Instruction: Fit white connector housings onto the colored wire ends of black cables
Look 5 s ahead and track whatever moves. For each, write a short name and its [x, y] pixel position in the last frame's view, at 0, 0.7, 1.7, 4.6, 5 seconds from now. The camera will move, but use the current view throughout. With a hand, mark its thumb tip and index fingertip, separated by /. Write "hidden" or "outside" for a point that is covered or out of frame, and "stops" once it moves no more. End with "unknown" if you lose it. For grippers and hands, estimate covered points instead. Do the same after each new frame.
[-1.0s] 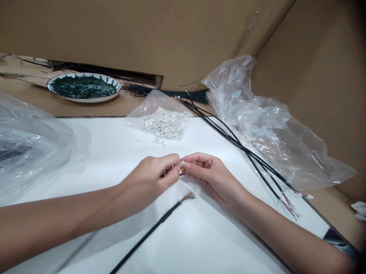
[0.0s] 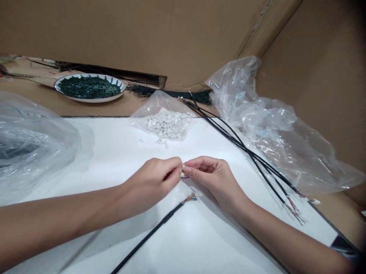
black cable with colored wire ends: [183, 174] [183, 174] [179, 172] hidden [220, 250]
black cable with colored wire ends: [145, 240] [145, 240] [145, 240] [31, 247] [207, 207]
left hand: [181, 170]/[174, 182] [182, 169]/[174, 182] [182, 163]/[177, 176] unknown
right hand: [185, 169]/[184, 167] [185, 172]/[183, 168] [187, 165]/[184, 157] unknown

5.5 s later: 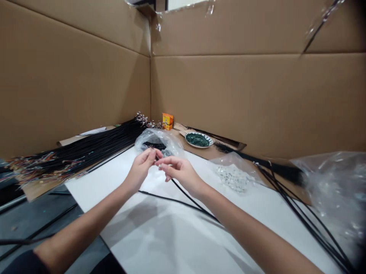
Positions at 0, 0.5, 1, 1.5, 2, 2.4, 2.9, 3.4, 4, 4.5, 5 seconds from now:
black cable with colored wire ends: [192, 199] [177, 188] [167, 191] [149, 188] [157, 167] [165, 168] [196, 188] [203, 191] [200, 189] stops
small white connector housing: hidden hidden hidden [152, 161] [152, 155] [154, 161] [154, 163] [153, 167] [151, 172] [151, 174] [150, 175]
left hand: [156, 153]/[160, 159] [159, 152]/[161, 154] [159, 160]/[154, 167] [152, 159]/[156, 166] [151, 155]/[154, 156] [152, 160]/[155, 162] [153, 161]/[153, 163] [153, 165]/[150, 167] [153, 170]/[150, 173] [153, 171]/[151, 175] [153, 173]/[150, 176]
right hand: [162, 167]/[157, 164] [164, 154]/[166, 145] [157, 158]/[157, 160] [139, 190]/[145, 185] [153, 168]/[151, 170] [157, 164]/[156, 171] [157, 163]/[158, 170] [154, 167]/[157, 173] [157, 164]/[160, 173] stops

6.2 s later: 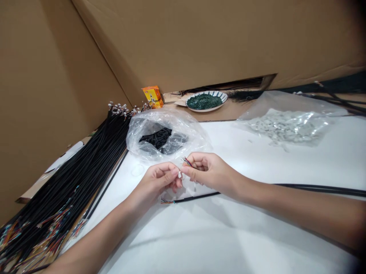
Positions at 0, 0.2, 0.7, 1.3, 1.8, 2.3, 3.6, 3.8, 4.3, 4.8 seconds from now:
black cable with colored wire ends: [297, 185] [296, 184] [282, 184] [274, 183] [271, 183] [270, 183] [264, 183] [259, 182] [253, 182] [253, 182]
left hand: [180, 170]/[179, 180] [180, 169]/[179, 179] [178, 168]/[174, 180] [179, 170]/[175, 181] [178, 170]/[174, 181] [179, 170]/[174, 180] [179, 171]/[175, 183] stops
right hand: [180, 169]/[186, 174] [181, 170]/[185, 175] [184, 173]/[194, 177] [184, 176]/[189, 178] [183, 177]/[188, 179] [183, 176]/[190, 180] [185, 177]/[189, 180] [185, 180]/[188, 182] [185, 181]/[185, 184] [188, 182]/[185, 183]

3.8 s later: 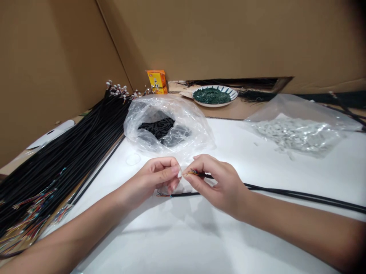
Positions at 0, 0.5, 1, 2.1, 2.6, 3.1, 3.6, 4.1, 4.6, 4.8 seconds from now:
black cable with colored wire ends: [274, 190] [267, 189] [268, 189] [272, 191] [272, 190] [270, 191] [272, 193] [271, 196] [273, 194] [274, 194]
small white connector housing: [180, 174] [178, 175] [178, 177] [179, 179] [178, 177] [177, 177] [177, 180] [176, 183] [177, 178] [177, 177]
left hand: [182, 167]/[175, 180] [181, 167]/[175, 181] [182, 169]/[175, 182] [182, 172]/[175, 184] [182, 170]/[173, 182] [181, 169]/[172, 181] [182, 173]/[171, 184] [179, 178]/[170, 187] [179, 170]/[168, 189] [179, 173]/[166, 189]
right hand: [187, 176]/[190, 180] [186, 178]/[186, 181] [190, 179]/[187, 180] [188, 182]/[185, 183] [188, 179]/[184, 180] [189, 182]/[184, 182] [190, 183]/[185, 185] [190, 188]/[185, 190] [188, 183]/[190, 187] [189, 182]/[188, 185]

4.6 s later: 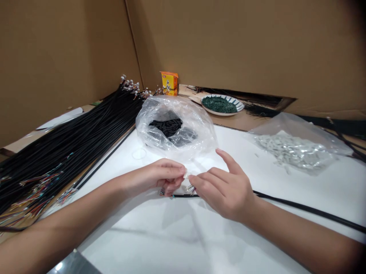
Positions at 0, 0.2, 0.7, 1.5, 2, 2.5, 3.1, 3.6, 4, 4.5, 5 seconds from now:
black cable with colored wire ends: [274, 199] [275, 198] [274, 196] [266, 187] [269, 188] [264, 189] [280, 193] [283, 192] [286, 192] [280, 180] [275, 177]
small white connector housing: [186, 175] [186, 174] [186, 175] [187, 172] [186, 171] [190, 174] [191, 171] [192, 168] [192, 171] [191, 178] [192, 180]
left hand: [188, 168]/[176, 185] [188, 171]/[175, 184] [190, 172]/[176, 183] [189, 162]/[180, 178] [190, 163]/[181, 179] [194, 165]/[184, 179] [194, 161]/[186, 177] [194, 161]/[187, 177] [194, 165]/[185, 180] [194, 171]/[183, 185] [193, 171]/[182, 185]
right hand: [195, 182]/[196, 186] [196, 181]/[195, 183] [197, 181]/[195, 184] [195, 177]/[194, 181] [196, 176]/[193, 178] [198, 175]/[195, 177] [199, 174]/[196, 177] [200, 172]/[201, 178] [203, 177]/[199, 180] [201, 184]/[201, 187] [199, 183]/[202, 189]

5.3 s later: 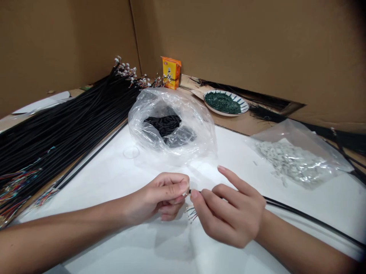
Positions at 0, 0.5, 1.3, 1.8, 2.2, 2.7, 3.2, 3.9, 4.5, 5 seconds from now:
black cable with colored wire ends: [277, 203] [277, 203] [283, 209] [281, 209] [276, 207] [271, 208] [265, 207] [262, 213] [259, 212] [259, 212]
small white connector housing: [186, 193] [186, 192] [186, 192] [185, 190] hidden hidden hidden [185, 187] [182, 181] [185, 181]
left hand: [190, 184]/[173, 197] [190, 183]/[173, 198] [191, 182]/[177, 197] [191, 179]/[179, 195] [189, 177]/[179, 195] [188, 178]/[178, 195] [187, 178]/[177, 193] [187, 177]/[180, 194] [182, 171]/[177, 187] [185, 172]/[181, 189]
right hand: [193, 194]/[198, 206] [193, 195]/[198, 206] [196, 195]/[197, 199] [198, 197]/[193, 196] [200, 195]/[191, 193] [200, 192]/[189, 192] [197, 190]/[187, 190] [197, 184]/[194, 187] [191, 180]/[190, 180] [196, 178]/[192, 180]

